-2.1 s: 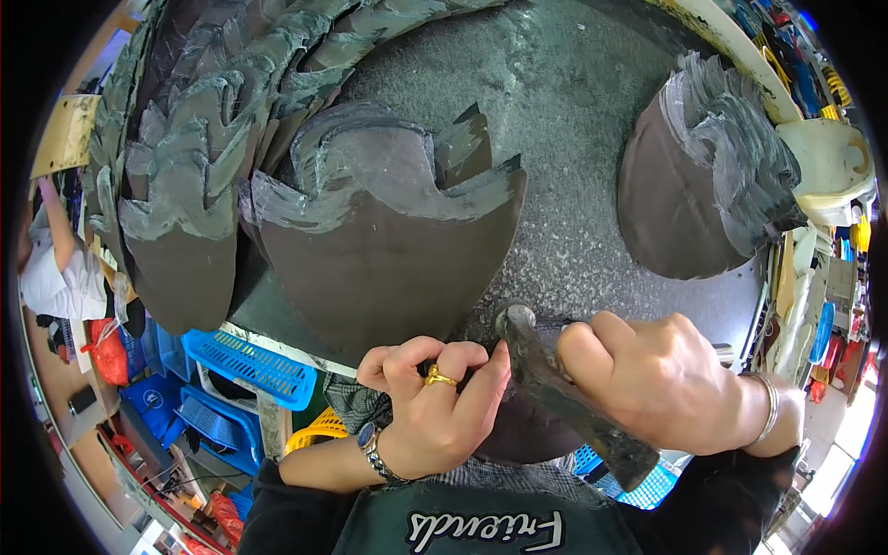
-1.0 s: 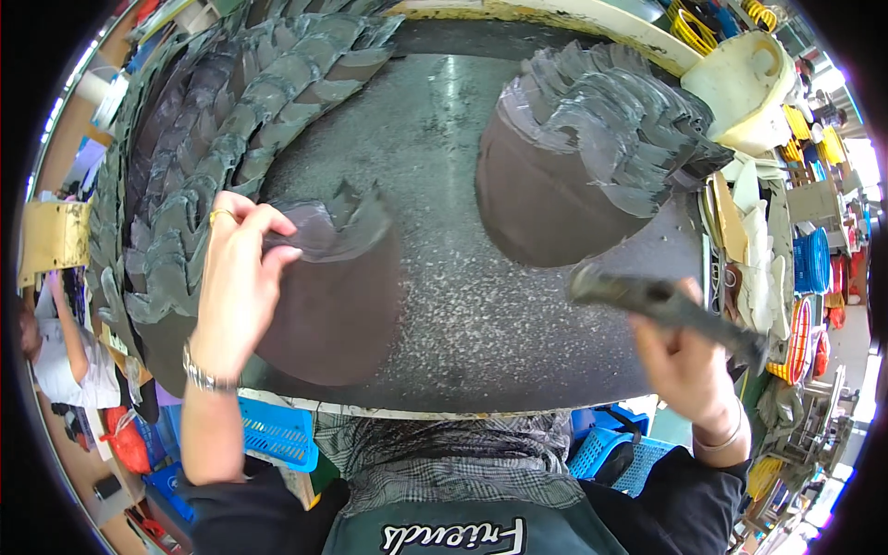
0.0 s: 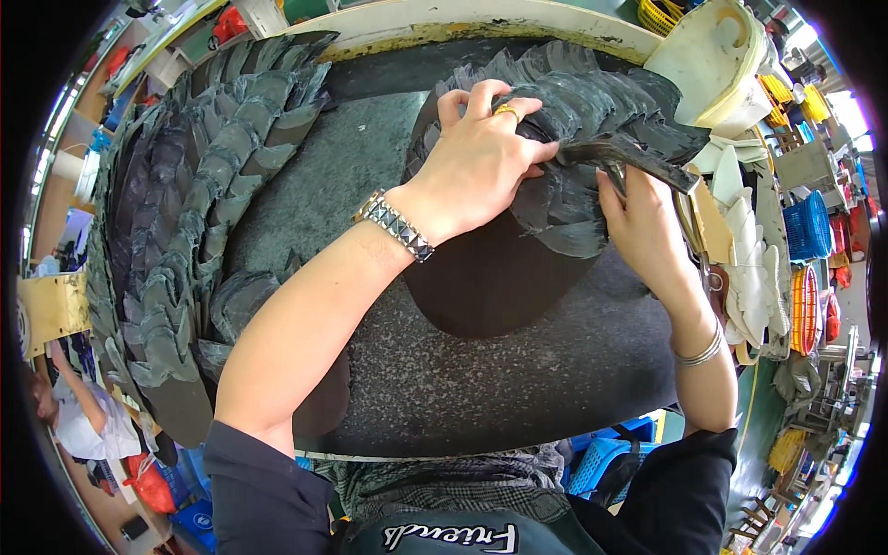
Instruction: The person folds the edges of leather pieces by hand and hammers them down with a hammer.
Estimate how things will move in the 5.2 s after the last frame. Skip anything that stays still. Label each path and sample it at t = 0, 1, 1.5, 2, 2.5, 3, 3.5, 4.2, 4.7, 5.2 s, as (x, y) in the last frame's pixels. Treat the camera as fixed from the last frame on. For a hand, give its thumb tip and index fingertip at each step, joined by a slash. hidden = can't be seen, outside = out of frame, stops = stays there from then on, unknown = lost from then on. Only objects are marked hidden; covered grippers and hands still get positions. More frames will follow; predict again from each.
metal hammer: (627, 155) (606, 283) (553, 458) (557, 461) (559, 461) (546, 439) (546, 438) (531, 441) (520, 438) (505, 444)
dark brown leather piece: (499, 243) (460, 462) (461, 456) (458, 455) (462, 458) stops
left hand: (522, 164)/(545, 148) (454, 408)/(458, 393) (453, 407)/(454, 389) (448, 406)/(460, 389) (446, 413)/(452, 402) (435, 407)/(449, 404) (434, 420)/(444, 404) (424, 419)/(432, 401) (419, 424)/(426, 406) (407, 431)/(416, 417)
right hand: (604, 177)/(608, 153) (577, 321)/(577, 295) (545, 460)/(542, 439) (546, 463)/(524, 439) (545, 462)/(540, 440) (532, 451)/(520, 423) (531, 438)/(523, 415) (523, 438)/(496, 405) (509, 431)/(515, 416) (500, 435)/(496, 416)

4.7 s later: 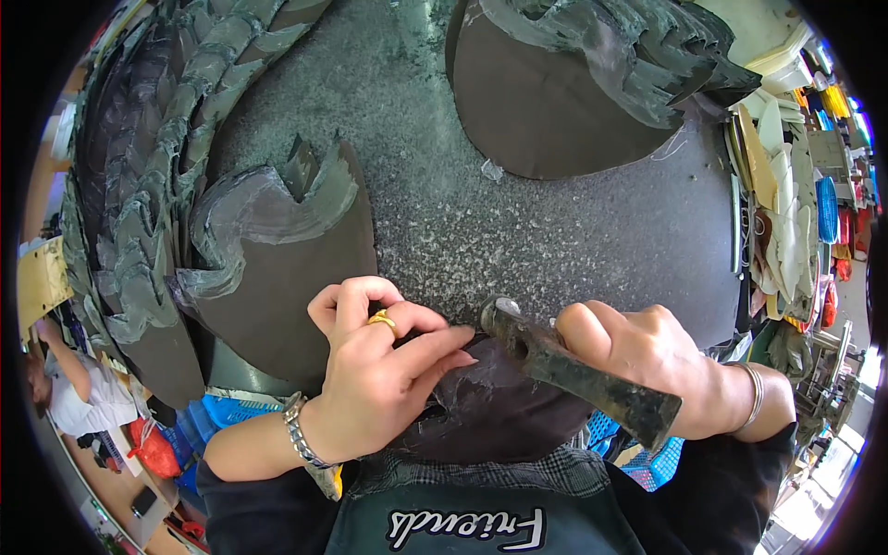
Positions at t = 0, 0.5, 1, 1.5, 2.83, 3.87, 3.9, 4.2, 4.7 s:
metal hammer: (580, 375) (567, 382) (581, 362) (593, 335) (530, 357) (563, 329) (566, 328) (570, 343) (589, 338)
dark brown leather piece: (497, 402) (497, 406) (488, 385) (494, 380) (491, 386) (503, 382) (503, 382) (500, 382) (491, 377)
left hand: (451, 360)/(464, 337) (436, 369)/(450, 351) (431, 322)/(436, 295) (421, 349)/(434, 323) (413, 363)/(420, 345) (444, 345)/(442, 324) (446, 345)/(444, 326) (446, 344)/(443, 326) (416, 294)/(404, 284)
right hand: (564, 366)/(577, 347) (557, 371)/(559, 347) (576, 376)/(543, 316) (568, 353)/(557, 305) (513, 344)/(522, 322) (539, 339)/(548, 310) (540, 338)/(549, 309) (551, 340)/(567, 316) (573, 367)/(567, 321)

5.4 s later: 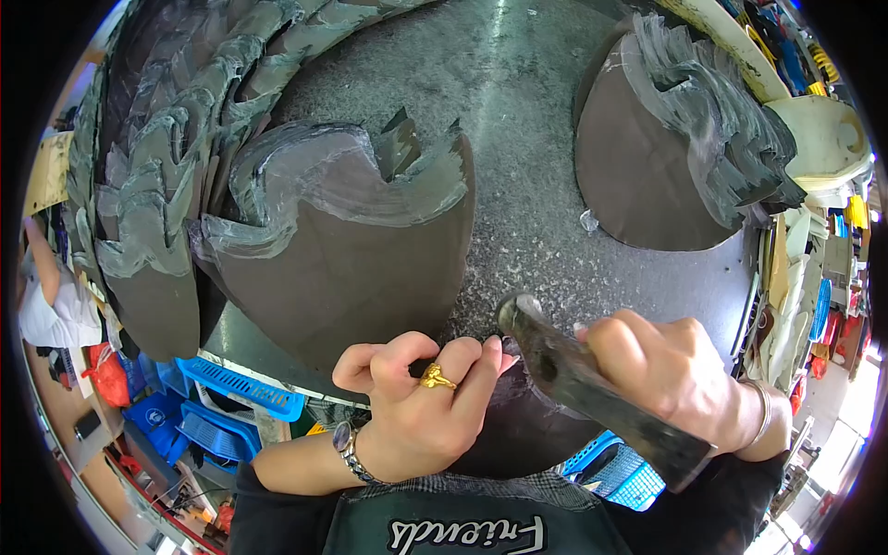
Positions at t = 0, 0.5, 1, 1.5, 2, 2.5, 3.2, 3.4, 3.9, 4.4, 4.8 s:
metal hammer: (604, 395) (580, 402) (636, 408) (786, 228) (718, 90) (725, 99) (599, 455) (611, 454) (582, 472) stops
dark brown leather piece: (524, 416) (523, 423) (527, 417) (324, 224) stops
dark brown leather piece: (645, 166) (645, 166) (645, 166) (645, 166) (611, 169) (595, 319) (521, 404) (516, 408) (519, 408) (555, 416) (519, 422)
left hand: (473, 360)/(484, 360) (486, 403)/(484, 393) (518, 400)/(522, 386) (585, 156)/(630, 93) (660, 112)/(637, 67) (616, 292)/(642, 230) (513, 399)/(485, 364) (530, 390)/(523, 352) (511, 369)/(513, 364) (525, 413)/(543, 409) (514, 417)/(541, 407)
right hand: (581, 375)/(606, 361) (569, 370)/(595, 360) (626, 414)/(641, 402) (764, 228)/(774, 205) (675, 83)/(698, 88) (684, 74)/(708, 88) (587, 451)/(601, 437) (591, 450)/(610, 437) (586, 455)/(598, 455) (572, 453)/(587, 452) (569, 454)/(586, 451)

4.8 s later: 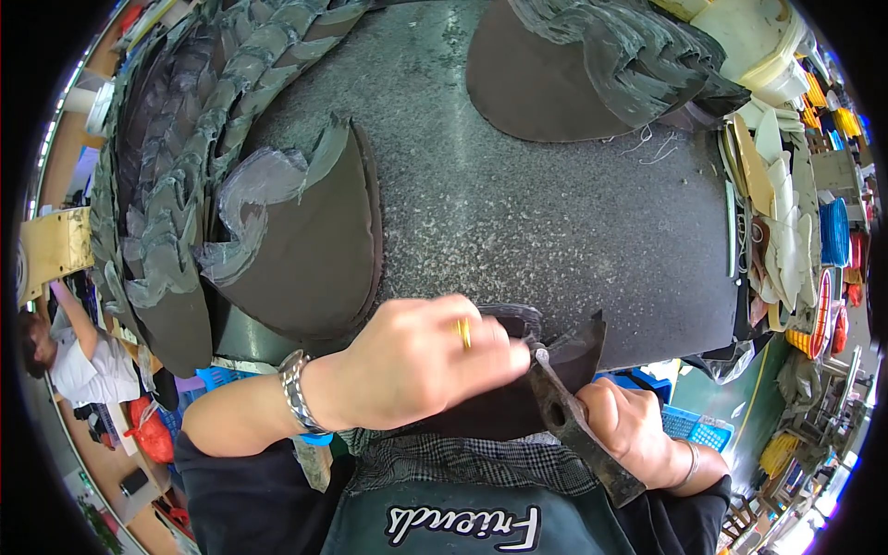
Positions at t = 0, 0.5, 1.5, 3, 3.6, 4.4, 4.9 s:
metal hammer: (580, 432) (577, 426) (597, 401) (589, 354) (576, 349) (557, 374) (603, 310)
dark brown leather piece: (506, 388) (494, 375) (501, 379) (495, 389) (494, 388) (492, 392) (503, 366)
left hand: (481, 372)/(504, 356) (485, 360)/(492, 272) (487, 328)/(492, 302) (463, 345)/(475, 322) (454, 356)/(463, 330) (441, 355)/(460, 332) (442, 339)/(455, 304)
right hand: (567, 416)/(581, 409) (565, 416)/(580, 405) (585, 401)/(593, 374) (559, 348)/(585, 329) (545, 345)/(570, 328) (541, 356)/(549, 335) (581, 334)/(546, 284)

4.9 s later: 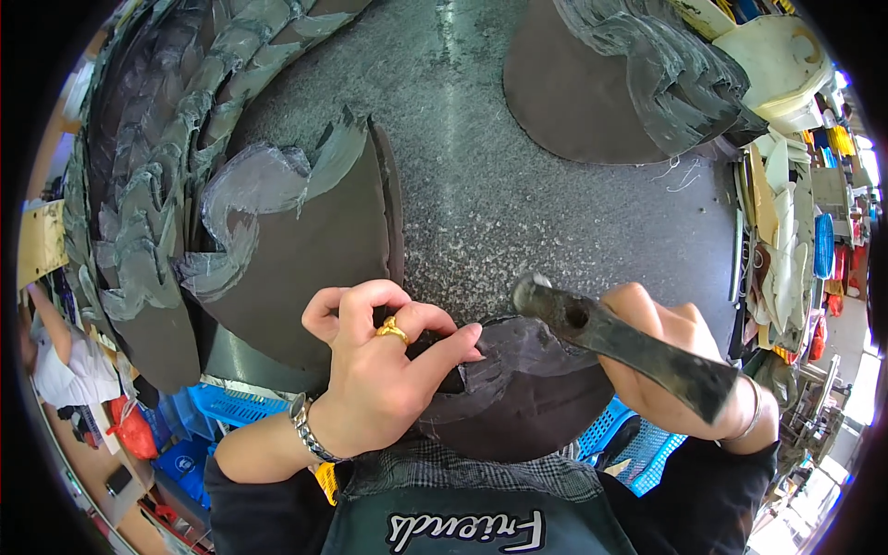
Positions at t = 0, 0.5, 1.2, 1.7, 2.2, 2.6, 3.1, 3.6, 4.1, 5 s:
metal hammer: (627, 345) (613, 367) (567, 379) (575, 363) (561, 383) (550, 391) (641, 349) (757, 245) (732, 81) (711, 79)
dark brown leather piece: (516, 388) (514, 392) (513, 400) (524, 398) (527, 406) (528, 405) (540, 378) (315, 223) stops
dark brown leather piece: (590, 90) (590, 90) (590, 90) (590, 90) (590, 90) (590, 90) (590, 90) (590, 90) (590, 90) (597, 187)
left hand: (453, 360)/(473, 329) (450, 363)/(458, 335) (454, 369)/(452, 344) (463, 374)/(460, 356) (452, 385)/(465, 369) (452, 398)/(460, 380) (495, 395)/(489, 381) (289, 174)/(304, 91) (639, 159)/(660, 93) (666, 141)/(676, 86)
right hand: (602, 365)/(574, 316) (585, 379)/(571, 333) (552, 374)/(560, 346) (557, 375)/(558, 346) (546, 367)/(560, 349) (544, 366)/(552, 351) (627, 372)/(631, 347) (725, 253)/(731, 232) (714, 87)/(719, 80) (695, 90)/(699, 83)

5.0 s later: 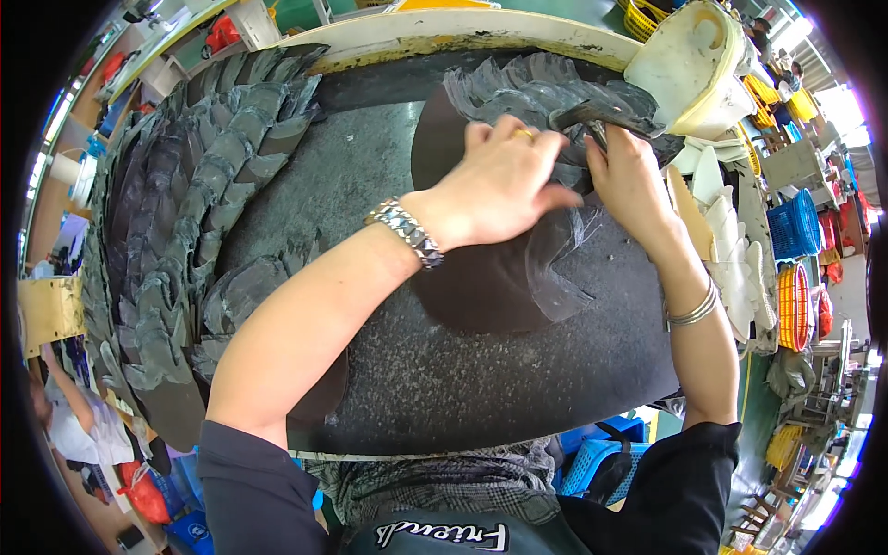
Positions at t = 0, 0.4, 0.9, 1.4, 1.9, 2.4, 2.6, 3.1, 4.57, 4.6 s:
metal hammer: (602, 122) (696, 137) (528, 465) (540, 433) (525, 428) (511, 428) (510, 422) (496, 432) (494, 417) (499, 415)
dark brown leather piece: (502, 264) (530, 390) (451, 453) (449, 451) (448, 455) (447, 461) (446, 457) (446, 462) (447, 450) (446, 450)
left hand: (557, 205)/(560, 147) (496, 402)/(474, 375) (433, 419)/(420, 389) (418, 413)/(424, 394) (419, 421)/(421, 395) (418, 425)/(423, 403) (412, 425)/(412, 403) (404, 428)/(408, 411) (394, 421)/(401, 399) (394, 420)/(400, 398)
right hand: (588, 140)/(593, 131) (650, 168)/(657, 166) (521, 468)/(528, 451) (526, 442)/(522, 425) (506, 429)/(509, 412) (486, 424)/(502, 404) (481, 422)/(501, 403) (478, 421)/(493, 408) (469, 407)/(435, 379) (470, 406)/(441, 380)

